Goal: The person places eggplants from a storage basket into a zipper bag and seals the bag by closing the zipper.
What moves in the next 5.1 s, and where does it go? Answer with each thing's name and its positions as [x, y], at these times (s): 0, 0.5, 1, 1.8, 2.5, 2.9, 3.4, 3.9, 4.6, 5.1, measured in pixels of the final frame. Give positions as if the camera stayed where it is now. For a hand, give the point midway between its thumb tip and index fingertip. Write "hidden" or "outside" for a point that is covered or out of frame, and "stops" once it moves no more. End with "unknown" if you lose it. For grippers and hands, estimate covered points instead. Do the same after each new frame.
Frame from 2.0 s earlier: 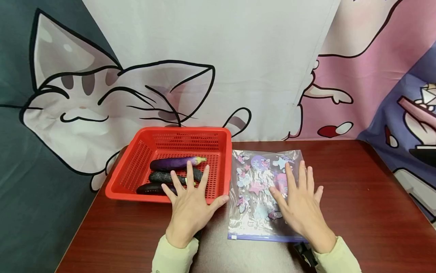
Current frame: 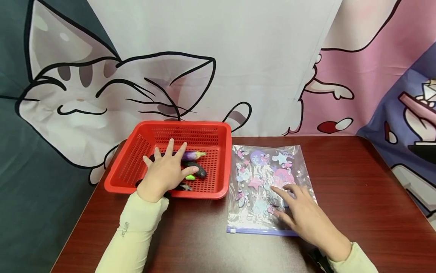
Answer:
purple eggplant with yellow-green stem: [185, 157] [185, 157] [185, 157] [185, 157] [181, 154] [184, 147] [188, 139] [193, 134] [206, 139] [222, 143]
left hand: [190, 156] [184, 149] [185, 144] [188, 151] [186, 157] [186, 150] [190, 139] [191, 134] [198, 141] [203, 155]
right hand: [273, 203] [269, 217] [271, 227] [272, 231] [272, 228] [272, 223] [274, 219] stops

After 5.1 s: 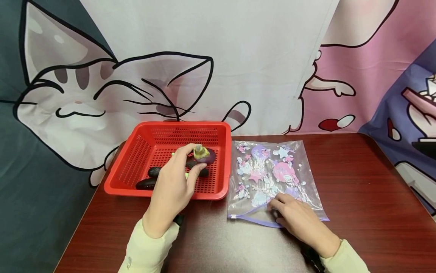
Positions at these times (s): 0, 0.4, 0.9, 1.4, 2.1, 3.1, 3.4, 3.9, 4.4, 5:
purple eggplant with yellow-green stem: [205, 155] [214, 164] [226, 178] [242, 196] [259, 215] [262, 209] [260, 209] [261, 206] [260, 200] [259, 195]
left hand: [201, 156] [208, 169] [219, 187] [232, 208] [251, 228] [259, 224] [261, 228] [263, 225] [264, 221] [261, 214]
right hand: [274, 217] [272, 215] [272, 213] [272, 211] [272, 210] [275, 203] [276, 204] [274, 202] stops

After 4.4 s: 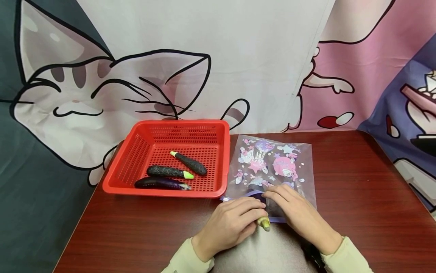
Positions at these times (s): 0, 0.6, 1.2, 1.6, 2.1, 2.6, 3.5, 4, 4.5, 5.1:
purple eggplant with yellow-green stem: [258, 199] [257, 194] [257, 189] [258, 184] [257, 178] [257, 173] stops
left hand: [262, 220] [259, 213] [261, 212] [261, 206] [257, 201] [253, 202] [252, 204] [247, 209] [232, 198] [202, 172]

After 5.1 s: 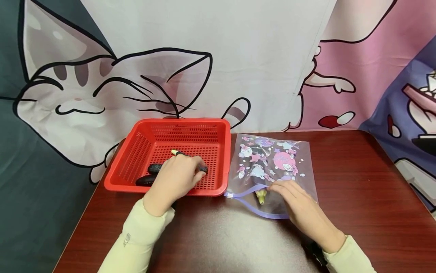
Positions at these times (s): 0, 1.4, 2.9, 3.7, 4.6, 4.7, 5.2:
dark bumpy cucumber-like vegetable with green tip: [191, 161] [191, 161] [190, 161] [187, 156] [191, 148] [191, 147] [195, 149]
left hand: [203, 171] [184, 151] [177, 157] [175, 155] [176, 154] [177, 154] [179, 157]

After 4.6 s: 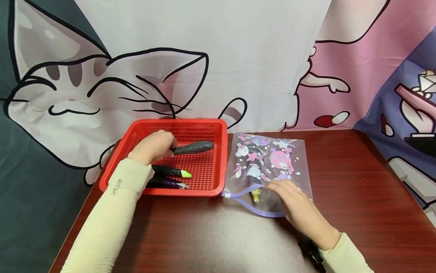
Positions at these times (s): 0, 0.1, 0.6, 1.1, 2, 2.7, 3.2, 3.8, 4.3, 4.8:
dark bumpy cucumber-like vegetable with green tip: [188, 149] [188, 148] [191, 150] [194, 156] [204, 173] [216, 193] [226, 205] [238, 209] [248, 207] [256, 205]
left hand: [173, 154] [173, 155] [176, 158] [178, 165] [188, 183] [199, 204] [207, 218] [218, 225] [228, 223] [238, 223]

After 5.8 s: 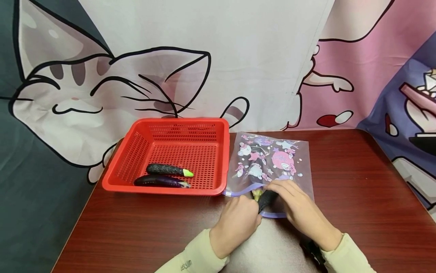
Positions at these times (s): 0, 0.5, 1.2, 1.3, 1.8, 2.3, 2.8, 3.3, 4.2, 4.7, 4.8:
dark bumpy cucumber-like vegetable with green tip: [268, 197] [271, 192] [273, 183] [273, 182] [275, 179] [275, 176] stops
left hand: [254, 217] [260, 210] [266, 205] [265, 204] [265, 205] [268, 202] [271, 204] [270, 207] [265, 209] [255, 199] [251, 195]

